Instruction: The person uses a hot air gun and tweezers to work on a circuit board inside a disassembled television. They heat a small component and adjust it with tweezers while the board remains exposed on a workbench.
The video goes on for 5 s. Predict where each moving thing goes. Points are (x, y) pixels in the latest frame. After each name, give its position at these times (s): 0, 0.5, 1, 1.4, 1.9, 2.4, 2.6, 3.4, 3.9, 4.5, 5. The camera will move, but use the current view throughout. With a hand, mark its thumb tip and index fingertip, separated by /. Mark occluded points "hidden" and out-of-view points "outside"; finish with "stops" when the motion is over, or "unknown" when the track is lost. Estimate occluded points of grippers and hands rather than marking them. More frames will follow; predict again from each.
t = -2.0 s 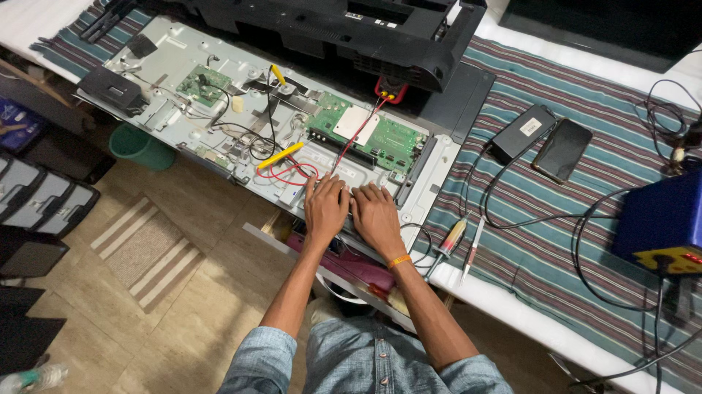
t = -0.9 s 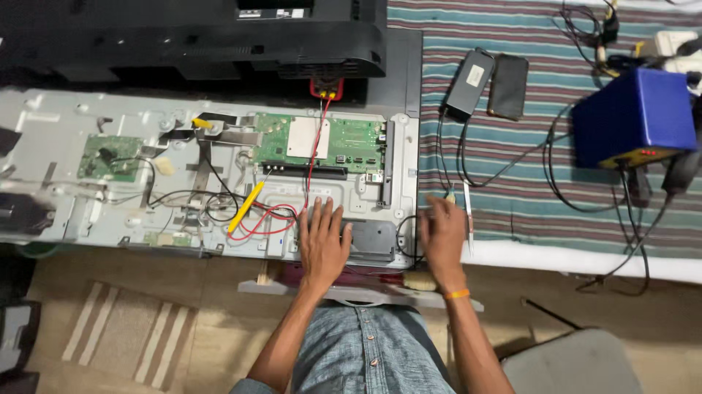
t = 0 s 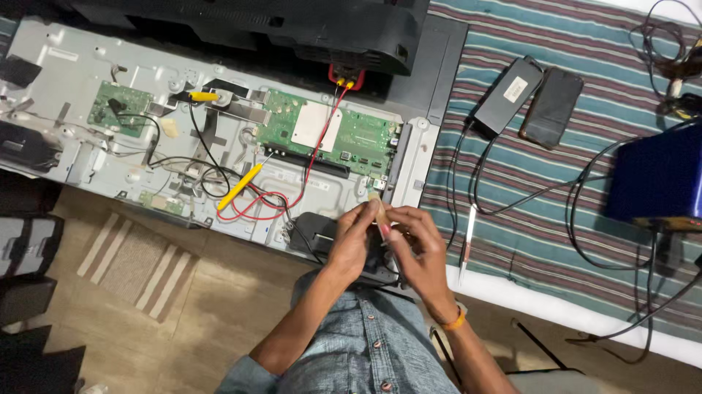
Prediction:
flux syringe: (383, 224) (412, 181) (407, 175) (404, 172) (401, 168) (399, 167) (430, 161) (401, 159) (401, 153) (402, 148) (499, 159)
left hand: (372, 202)/(387, 208) (405, 168)/(419, 180) (400, 162)/(415, 172) (396, 161)/(411, 169) (395, 159)/(409, 168) (392, 162)/(406, 172) (394, 163)/(407, 170) (399, 161)/(409, 174) (398, 159)/(409, 171) (399, 161)/(406, 174) (361, 159)/(376, 170)
right hand: (391, 232)/(389, 213) (425, 189)/(412, 179) (413, 178)/(405, 179) (404, 174)/(400, 175) (406, 167)/(399, 172) (404, 165)/(397, 171) (425, 170)/(435, 163) (382, 162)/(386, 167) (382, 161)/(389, 172) (385, 155)/(392, 173) (483, 188)/(489, 169)

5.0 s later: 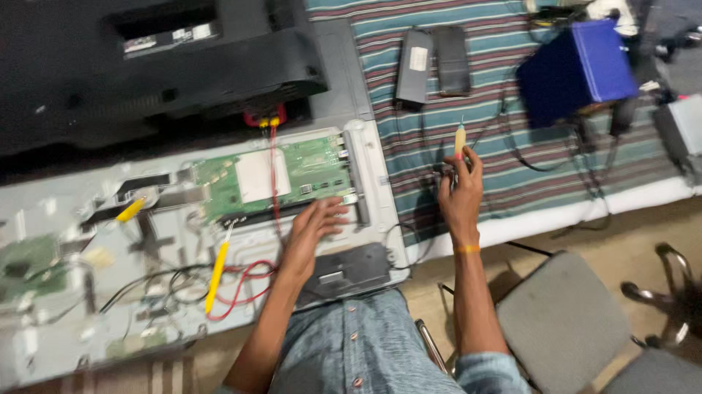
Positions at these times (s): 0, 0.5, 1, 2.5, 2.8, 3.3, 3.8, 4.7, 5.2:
flux syringe: (458, 151) (523, 179) stops
black hot air gun: hidden (587, 59) (642, 106) (330, 102) (325, 100) (326, 94) (329, 93) (333, 96) (337, 95)
metal tweezers: (457, 220) (457, 220) (457, 220) (457, 220) (461, 206) (460, 203) (462, 204) (468, 206) (468, 206)
left hand: (321, 203)/(340, 201) (321, 240)/(336, 237) (351, 235)/(364, 234) (364, 101)/(357, 103) (360, 100)/(354, 102) (361, 98)/(354, 97) (364, 99)/(358, 99) (368, 101)/(360, 97) (371, 102)/(359, 98)
right hand: (449, 174)/(448, 154) (606, 100)/(572, 105) (680, 138)/(647, 136) (454, 216)/(460, 205) (458, 217)/(470, 202) (460, 224)/(467, 212) (456, 226)/(463, 215) (464, 227)/(471, 217) (465, 227)/(472, 217)

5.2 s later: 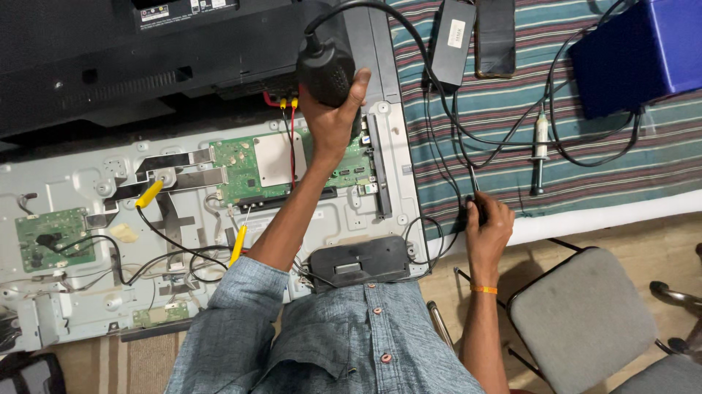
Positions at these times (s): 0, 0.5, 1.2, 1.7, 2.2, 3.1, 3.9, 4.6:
metal tweezers: (476, 188) (476, 193) (481, 203) (410, 201) (384, 186) (379, 183) stops
left hand: (364, 81)/(351, 76) (361, 73)/(352, 76) (356, 76)/(347, 73) (362, 77)/(356, 88) (363, 77)/(357, 85) (369, 77)/(362, 84) stops
right hand: (471, 205)/(478, 194) (476, 207)/(487, 196) (462, 203)/(470, 192) (397, 197)/(398, 188) (375, 181)/(380, 172) (372, 179)/(379, 175) (371, 179)/(378, 173) (373, 180)/(378, 169)

